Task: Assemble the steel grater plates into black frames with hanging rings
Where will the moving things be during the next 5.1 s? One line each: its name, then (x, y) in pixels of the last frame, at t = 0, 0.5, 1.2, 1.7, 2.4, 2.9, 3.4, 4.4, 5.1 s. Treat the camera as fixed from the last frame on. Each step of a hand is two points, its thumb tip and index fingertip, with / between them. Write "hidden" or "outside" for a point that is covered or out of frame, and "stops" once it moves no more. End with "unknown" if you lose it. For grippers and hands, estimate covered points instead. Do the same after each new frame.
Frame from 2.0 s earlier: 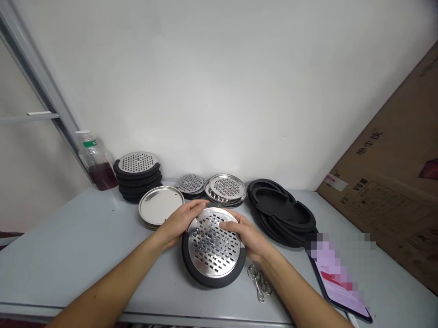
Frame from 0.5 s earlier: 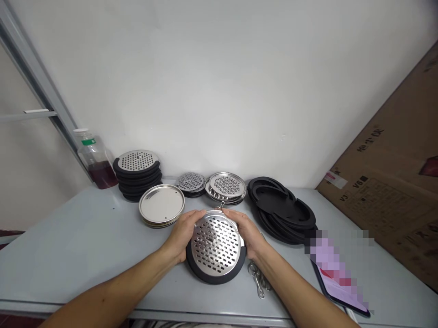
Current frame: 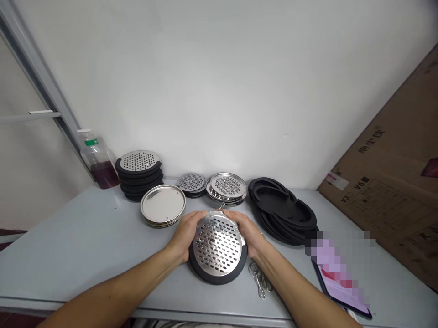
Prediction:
steel grater plate in black frame: (218, 247) (217, 246) (218, 260) (218, 267) (106, 206) (108, 227) stops
left hand: (207, 211)/(209, 219) (213, 214)/(215, 217) (218, 222)/(219, 225) (219, 225)/(218, 230) (101, 189)/(106, 182) (104, 206)/(108, 208) unknown
right hand: (225, 211)/(216, 210) (227, 209)/(220, 205) (230, 206)/(231, 208) (229, 207)/(230, 205) (223, 212)/(219, 214) (221, 214)/(217, 217) (221, 216)/(217, 219) (211, 241)/(209, 228) (210, 272)/(208, 225)

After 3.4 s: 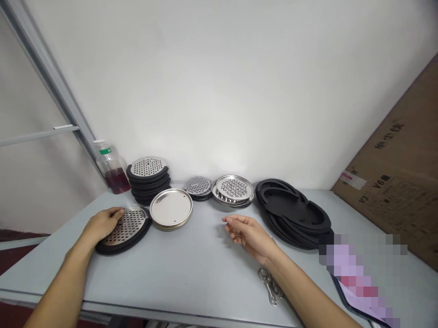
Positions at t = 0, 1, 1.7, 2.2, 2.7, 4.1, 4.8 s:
plain round steel plate: (171, 207) (170, 204) (172, 205) (171, 205) (172, 203) (185, 210) (219, 227)
right hand: (226, 218)/(223, 221) (218, 243)/(216, 231) (218, 274)/(215, 228) unknown

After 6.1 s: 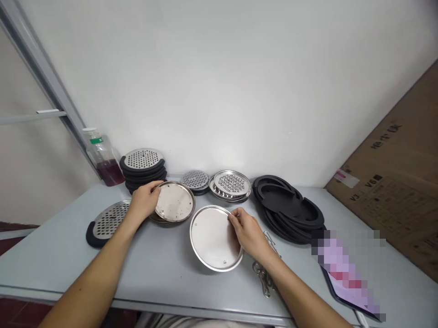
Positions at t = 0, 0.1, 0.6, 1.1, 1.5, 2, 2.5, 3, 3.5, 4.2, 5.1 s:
plain round steel plate: (216, 238) (214, 240) (213, 248) stops
small perforated steel disc: (196, 179) (196, 179) (196, 179) (196, 179) (196, 179) (196, 179) (197, 178) (197, 179) (213, 218) (214, 246) (212, 244)
left hand: (160, 187)/(163, 182) (156, 188)/(160, 183) (155, 194)/(159, 190) (163, 191)/(162, 184) (210, 267)/(217, 214) (200, 198)/(199, 185) (198, 187)/(197, 182) (198, 184)/(197, 181) (211, 235)/(212, 228) (218, 272)/(217, 262) (201, 216)/(206, 217)
right hand: (232, 214)/(231, 220) (230, 216)/(230, 221) (228, 222)/(225, 225) (210, 244)/(213, 215) (213, 254)/(217, 213) (210, 260)/(214, 216) (211, 259)/(212, 218) (213, 255)/(214, 216) (237, 214)/(230, 201) (232, 226)/(224, 217) (222, 231)/(214, 224)

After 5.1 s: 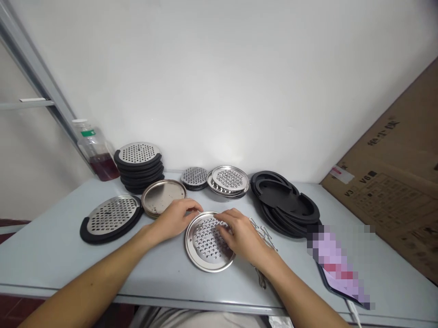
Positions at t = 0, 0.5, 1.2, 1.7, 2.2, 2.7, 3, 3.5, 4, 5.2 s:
left hand: (199, 211)/(205, 212) (197, 218)/(206, 220) (195, 219)/(207, 219) (193, 222)/(208, 223) (191, 221)/(206, 220) (193, 220)/(205, 224) (193, 221)/(206, 224) (193, 221)/(206, 225) (194, 221)/(206, 222) (197, 218)/(206, 214)
right hand: (221, 226)/(213, 219) (209, 250)/(201, 234) (235, 217)/(224, 203) (229, 221)/(223, 224) (228, 219)/(221, 220) (228, 219)/(221, 221) (228, 219)/(220, 220) (227, 219)/(220, 220) (227, 216)/(221, 214) (243, 187)/(238, 184)

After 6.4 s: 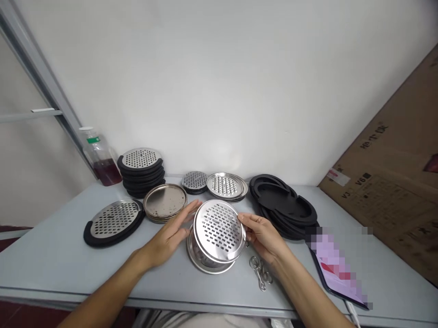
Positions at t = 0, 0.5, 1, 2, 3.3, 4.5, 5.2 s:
large perforated steel grater plate: (219, 231) (217, 237) (213, 242) stops
left hand: (192, 229)/(198, 202) (201, 263)/(203, 210) (196, 272)/(205, 216) (195, 269)/(204, 217) (202, 248)/(206, 219) (202, 247)/(206, 219) unknown
right hand: (238, 216)/(237, 220) (234, 218)/(229, 216) (233, 275)/(225, 220) (229, 277)/(223, 228) (231, 269)/(225, 220) (249, 223)/(244, 222) (258, 195)/(258, 190)

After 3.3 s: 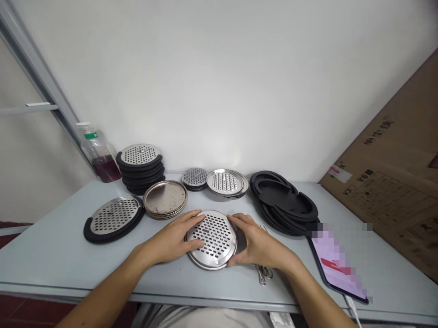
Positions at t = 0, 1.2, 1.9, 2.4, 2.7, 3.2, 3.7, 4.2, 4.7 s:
round black frame: (274, 190) (274, 190) (274, 187) (269, 180) (231, 189) (207, 217) (192, 206) stops
right hand: (231, 265)/(225, 217) (249, 219)/(244, 218) (259, 191)/(258, 186) (255, 188)/(252, 181) (235, 217)/(228, 206) (220, 250)/(209, 236) (214, 294)/(216, 217) (208, 284)/(212, 217) (210, 283)/(214, 218)

